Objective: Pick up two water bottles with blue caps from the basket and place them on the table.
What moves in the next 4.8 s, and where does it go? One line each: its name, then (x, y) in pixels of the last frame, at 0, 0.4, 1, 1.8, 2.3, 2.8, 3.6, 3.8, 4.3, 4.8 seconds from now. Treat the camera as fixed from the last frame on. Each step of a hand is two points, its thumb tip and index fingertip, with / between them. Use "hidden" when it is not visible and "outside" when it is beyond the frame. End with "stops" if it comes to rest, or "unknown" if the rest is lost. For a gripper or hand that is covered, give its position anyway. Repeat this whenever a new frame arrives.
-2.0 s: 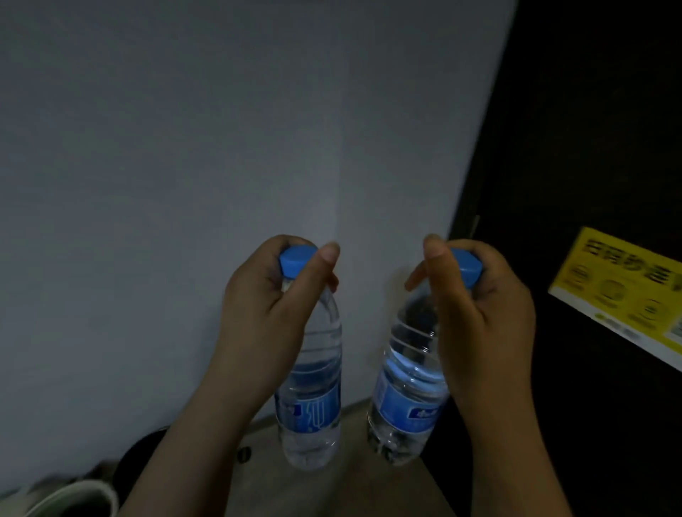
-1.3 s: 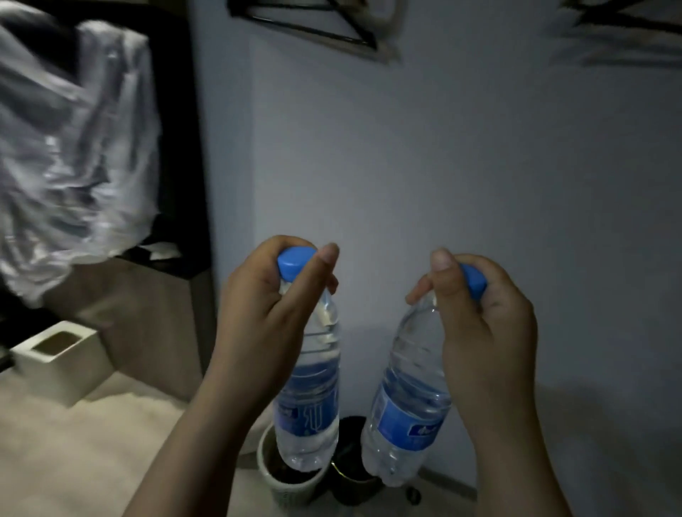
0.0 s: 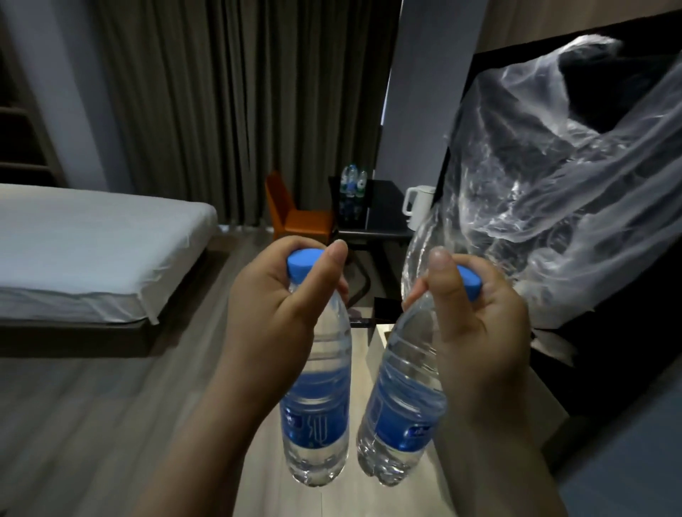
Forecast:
blue-capped water bottle: (317, 373) (241, 231) (263, 181) (266, 144) (269, 141) (293, 137) (310, 137) (316, 142) (338, 156) (346, 167)
blue-capped water bottle: (409, 382) (314, 255) (305, 199) (295, 158) (293, 155) (315, 149) (326, 151) (331, 156) (349, 167) (355, 173)
left hand: (339, 247)/(343, 273) (252, 160)/(261, 184) (272, 139)/(275, 154) (273, 119)/(276, 128) (277, 122)/(278, 130) (300, 120)/(300, 128) (320, 130)/(319, 135) (325, 137)/(324, 142) (344, 152)/(343, 157) (351, 166)/(350, 169)
right hand: (441, 253)/(420, 280) (313, 165)/(310, 189) (305, 143)/(301, 159) (291, 118)/(289, 129) (291, 122)/(290, 131) (314, 121)/(313, 129) (328, 131)/(330, 136) (332, 137)/(335, 140) (348, 151)/(351, 155) (355, 160)/(359, 163)

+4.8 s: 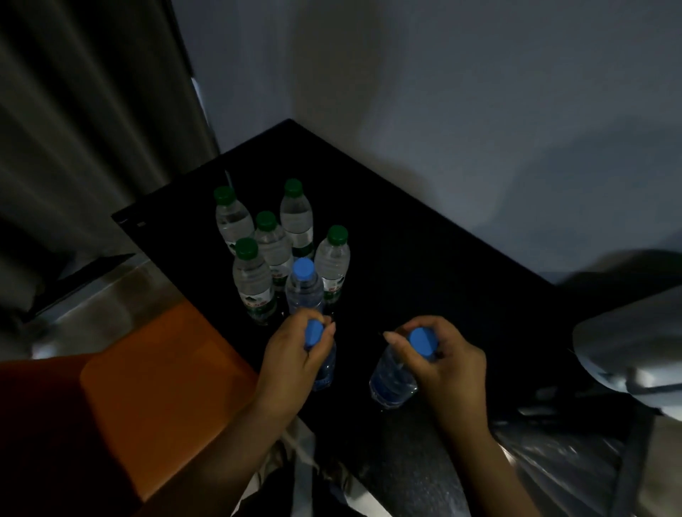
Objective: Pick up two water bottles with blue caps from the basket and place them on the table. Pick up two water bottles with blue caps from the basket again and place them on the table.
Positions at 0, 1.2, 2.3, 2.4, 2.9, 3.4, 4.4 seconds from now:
blue-capped water bottle: (323, 359) (310, 348) (313, 346) (315, 345) (314, 357) (312, 370) hidden
blue-capped water bottle: (399, 372) (357, 325) (357, 309) (357, 309) (357, 309) (357, 309) hidden
left hand: (333, 326)/(327, 328) (332, 341)/(321, 322) (335, 341)/(327, 329) (338, 340)/(330, 326) (371, 382)/(380, 347) (462, 509)/(475, 474) outside
right hand: (395, 342)/(402, 329) (345, 291)/(358, 290) (397, 367)/(400, 353) (400, 380)/(404, 366) (409, 423)/(416, 412) outside unknown

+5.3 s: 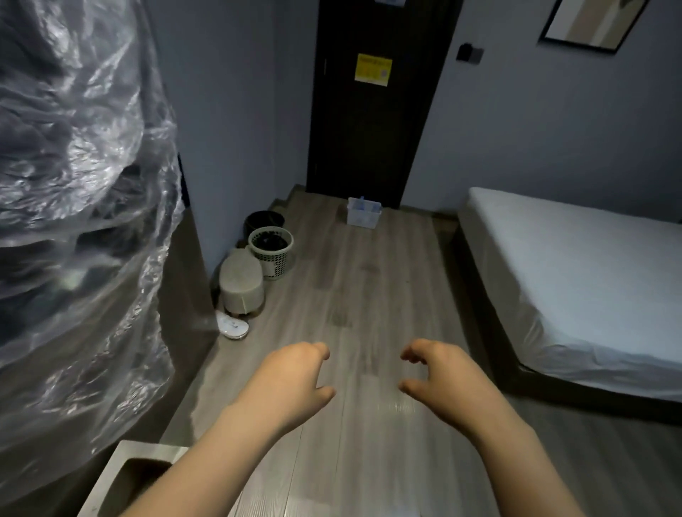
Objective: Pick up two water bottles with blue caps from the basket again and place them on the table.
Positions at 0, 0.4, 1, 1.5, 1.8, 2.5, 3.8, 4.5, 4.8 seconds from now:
left hand: (335, 377)/(331, 344) (383, 278)/(375, 261) (367, 198)/(363, 191) (365, 172)/(362, 168) (373, 153)/(370, 151) (371, 134)/(368, 133) (380, 123)/(379, 122) (373, 139)/(371, 141) (371, 155)/(369, 157)
right hand: (397, 379)/(397, 348) (430, 285)/(428, 267) (398, 210)/(399, 202) (390, 180)/(391, 175) (395, 163)/(396, 159) (389, 142)/(390, 141) (394, 131)/(395, 130) (386, 143)/(387, 143) (384, 160)/(385, 160)

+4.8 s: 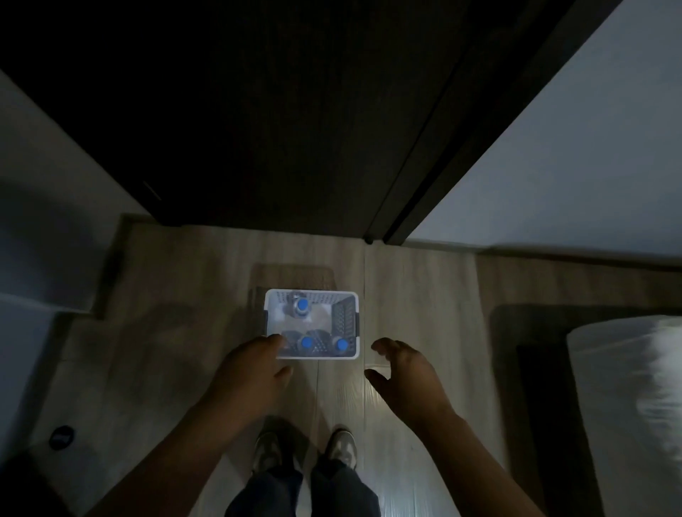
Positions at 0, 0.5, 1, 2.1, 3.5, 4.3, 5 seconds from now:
blue-capped water bottle: (339, 344) (339, 344) (340, 344) (343, 321) hidden hidden hidden
left hand: (295, 358)/(288, 346) (302, 335)/(294, 324) (309, 317)/(303, 300) (312, 304)/(308, 292) unknown
right hand: (364, 371)/(368, 342) (340, 350)/(343, 335) (333, 348)/(337, 333) (350, 316)/(353, 303) unknown

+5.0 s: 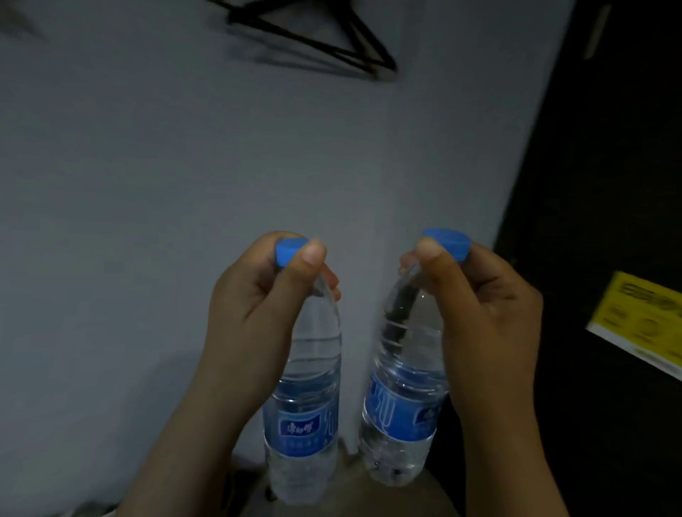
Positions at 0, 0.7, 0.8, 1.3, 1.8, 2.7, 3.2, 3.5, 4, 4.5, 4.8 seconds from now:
blue-capped water bottle: (409, 362) outside outside hidden hidden hidden hidden hidden hidden hidden hidden
right hand: (427, 242)/(420, 239) outside outside unknown

